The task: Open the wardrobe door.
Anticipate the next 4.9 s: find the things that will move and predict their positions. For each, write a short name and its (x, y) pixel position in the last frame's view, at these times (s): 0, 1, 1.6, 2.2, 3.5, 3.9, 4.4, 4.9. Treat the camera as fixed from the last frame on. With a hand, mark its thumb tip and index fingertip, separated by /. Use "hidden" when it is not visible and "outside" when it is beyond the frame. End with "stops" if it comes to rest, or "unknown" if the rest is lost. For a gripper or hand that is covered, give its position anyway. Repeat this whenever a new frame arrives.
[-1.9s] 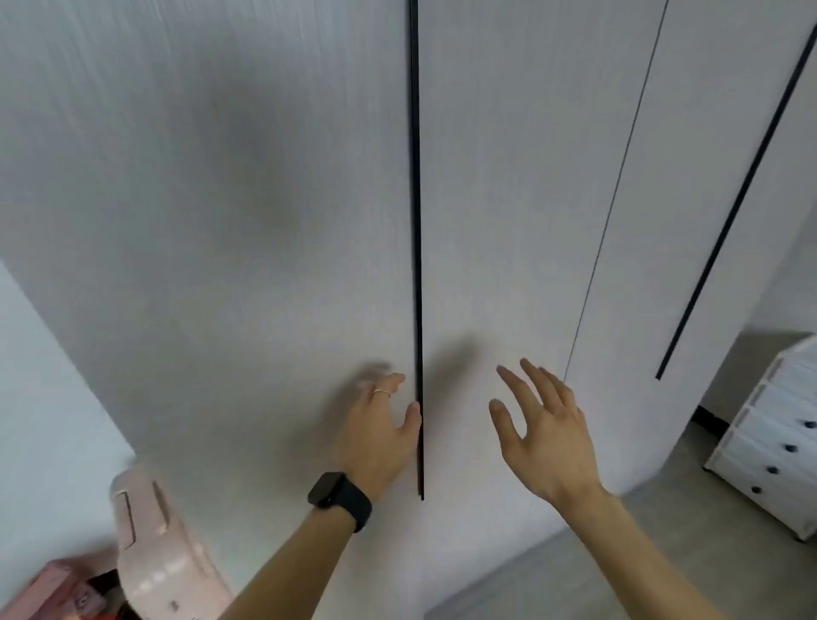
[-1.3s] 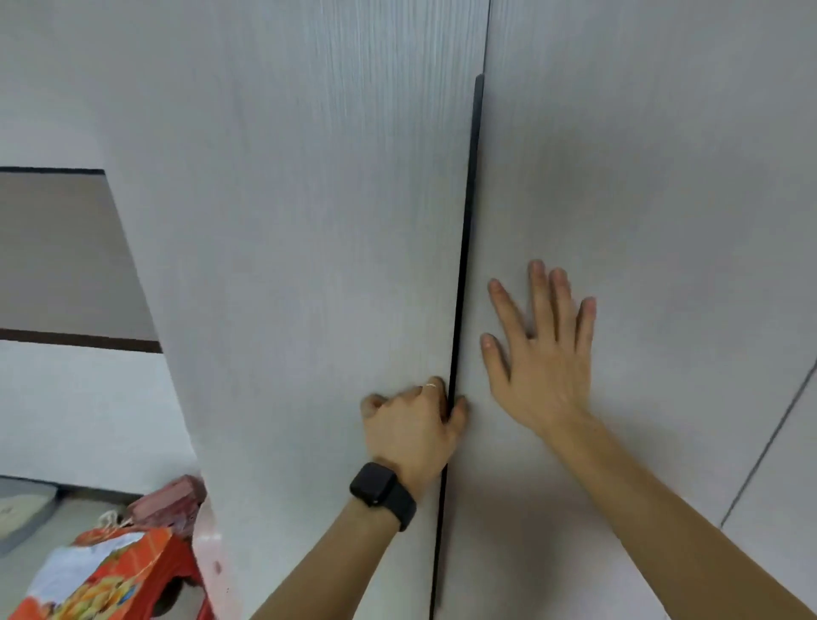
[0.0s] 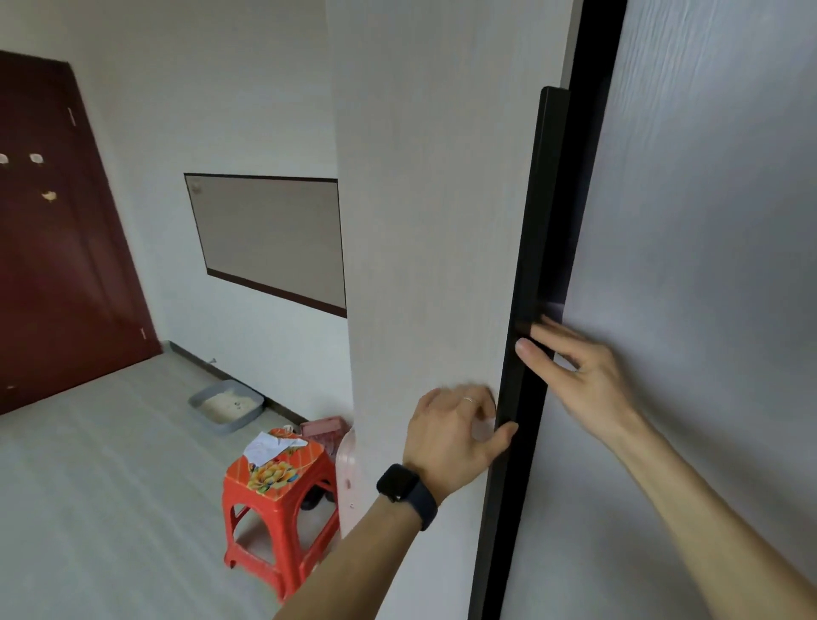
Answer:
wardrobe door with long black handle: (434, 281) (268, 316) (234, 255) (213, 342) (213, 342) (213, 342) hidden hidden
plain wardrobe door without handle: (702, 294) (702, 294) (702, 294) (702, 294) (645, 286) (630, 404) outside outside
left hand: (514, 421)/(490, 416) (223, 489)/(199, 432) (146, 441)/(107, 382) (426, 472)/(440, 434) (558, 422)/(555, 400) (576, 521)/(585, 485) outside outside
right hand: (519, 344)/(515, 318) (181, 399)/(205, 336) (197, 368)/(147, 320) (524, 448)/(520, 404) (554, 346)/(699, 311) (584, 438)/(740, 389) outside unknown

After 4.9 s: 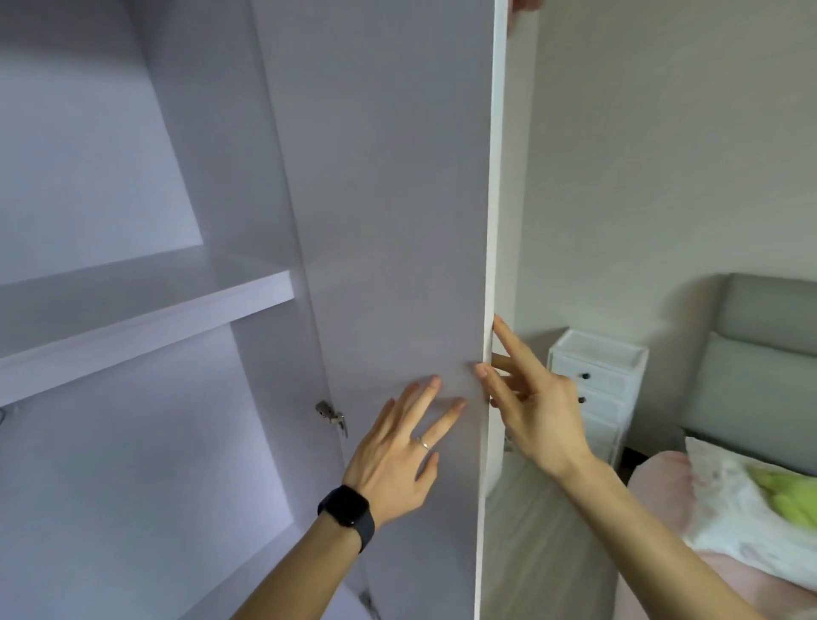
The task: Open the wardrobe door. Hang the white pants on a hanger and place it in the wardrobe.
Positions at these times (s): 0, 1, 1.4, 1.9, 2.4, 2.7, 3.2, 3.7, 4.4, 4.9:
plain wardrobe door without handle: (396, 281) (407, 350) stops
left hand: (433, 453)/(453, 397) (467, 540)/(495, 509) outside outside outside outside outside outside outside outside
right hand: (478, 370)/(492, 315) (553, 571)/(550, 526) outside unknown

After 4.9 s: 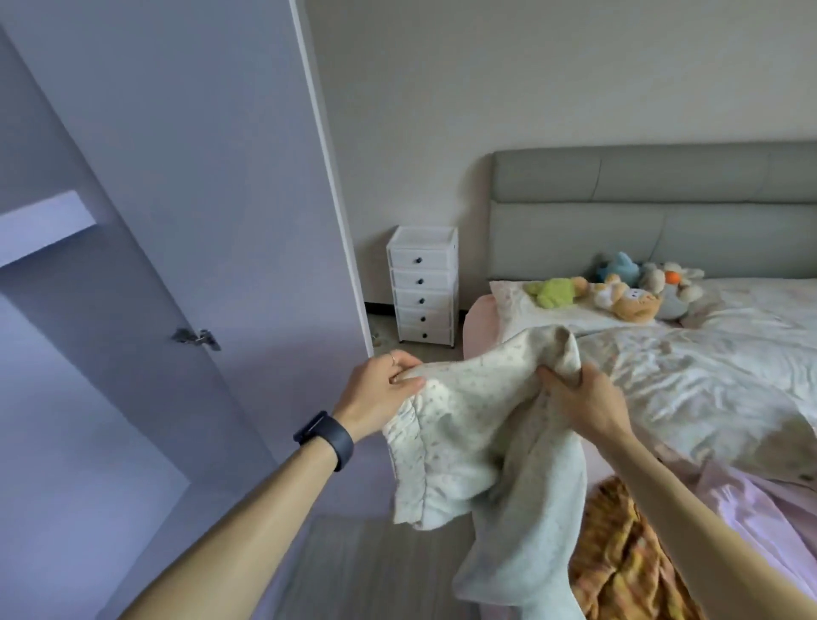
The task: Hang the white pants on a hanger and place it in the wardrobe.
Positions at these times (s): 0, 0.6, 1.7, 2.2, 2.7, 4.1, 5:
white patterned pants: (504, 460) (373, 458) (165, 488) (172, 505) (208, 532) (70, 533) outside
left hand: (423, 381)/(423, 372) (380, 449)/(376, 420) (84, 472)/(80, 470) (35, 556)/(59, 516) (141, 541)/(125, 561) outside outside
right hand: (537, 370)/(555, 376) (394, 353)/(403, 362) (178, 370)/(175, 369) (190, 422)/(159, 430) (146, 451)/(135, 464) (28, 430)/(15, 418) outside

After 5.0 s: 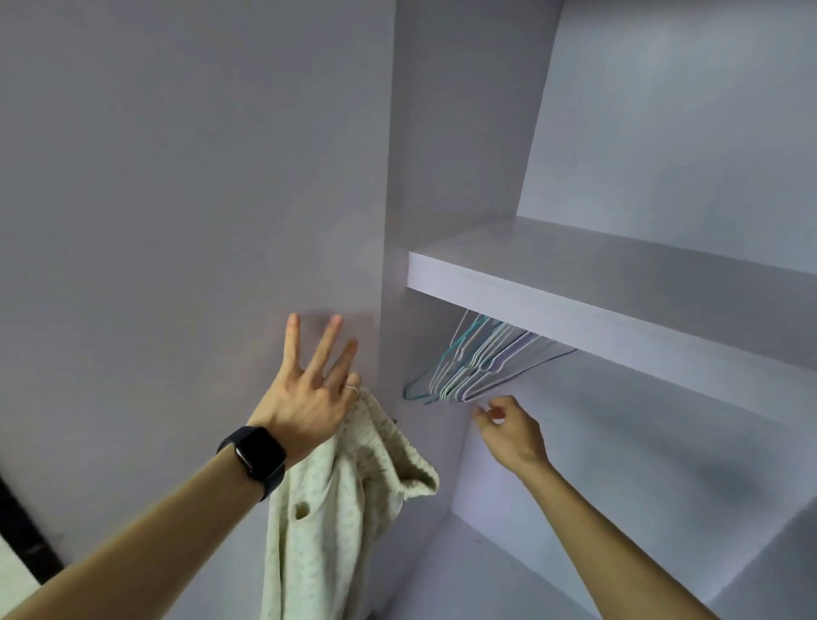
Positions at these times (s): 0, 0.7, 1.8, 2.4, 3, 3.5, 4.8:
white patterned pants: (334, 505) (342, 520) (376, 536) outside outside outside outside
white wire hanger: hidden (506, 373) (625, 433) outside outside outside outside
left hand: (328, 383)/(328, 373) (332, 372)/(325, 357) (391, 383)/(406, 354) (500, 531)/(481, 555) outside outside (654, 617)/(611, 608)
right hand: (474, 411)/(486, 410) (502, 375)/(497, 380) (622, 413)/(619, 418) outside outside outside outside

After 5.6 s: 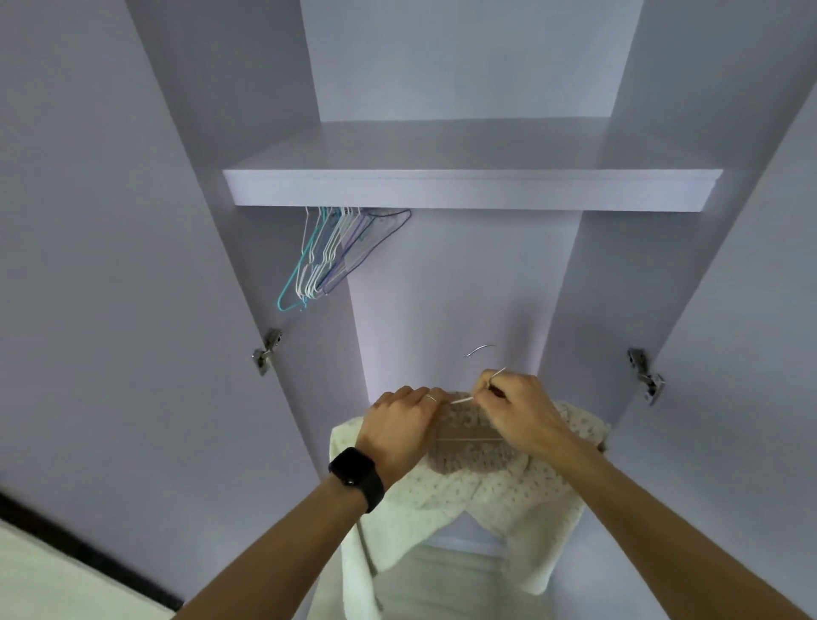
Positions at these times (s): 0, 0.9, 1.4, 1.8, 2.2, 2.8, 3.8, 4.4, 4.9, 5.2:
white patterned pants: (466, 492) (436, 520) (441, 500) (447, 505) (470, 486) (534, 406) (570, 321) (553, 331) (568, 335) (568, 335)
white wire hanger: (472, 407) (430, 432) (410, 424) (436, 430) (478, 372) (535, 296) (599, 231) (585, 240) (598, 232) (598, 232)
left hand: (430, 413)/(452, 392) (435, 409)/(434, 416) (416, 394)/(413, 400) (437, 403)/(439, 410) (468, 357)/(471, 348) (519, 242)/(527, 190) (525, 232)/(525, 190) (522, 233)/(522, 189) (574, 396)/(590, 361) outside
right hand: (483, 393)/(478, 409) (507, 444)/(508, 447) (542, 449)/(538, 436) (513, 442)/(512, 419) (530, 407)/(537, 420) (573, 324)/(577, 336) (615, 255)/(633, 249) (592, 278)/(609, 263) (647, 435)/(652, 413) outside

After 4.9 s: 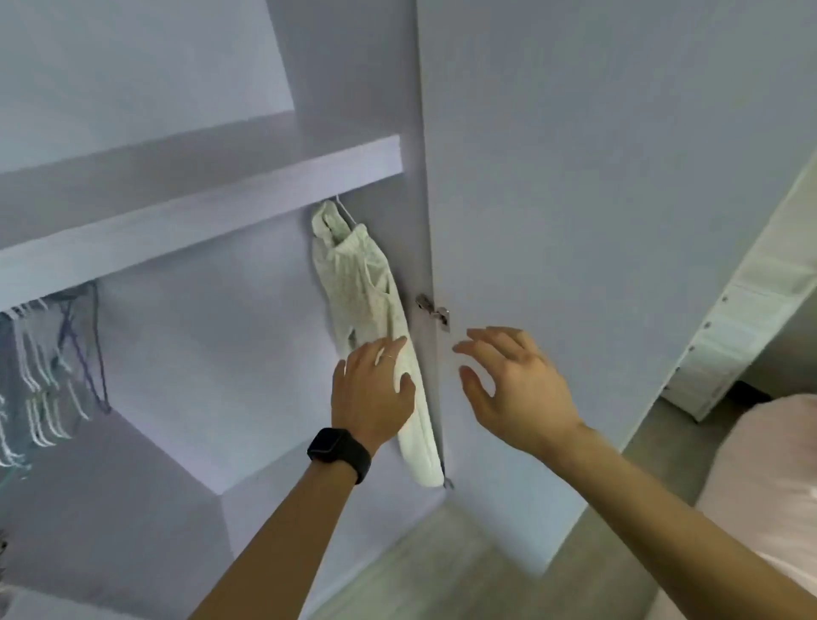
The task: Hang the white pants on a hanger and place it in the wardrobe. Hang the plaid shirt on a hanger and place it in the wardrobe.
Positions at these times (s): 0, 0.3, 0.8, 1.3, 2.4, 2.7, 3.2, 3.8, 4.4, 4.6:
left hand: (404, 370)/(399, 332) (600, 512)/(607, 481) outside outside outside outside outside outside (783, 583)/(790, 569) (560, 491)/(554, 466)
right hand: (467, 369)/(461, 349) (668, 555)/(656, 529) outside outside outside unknown

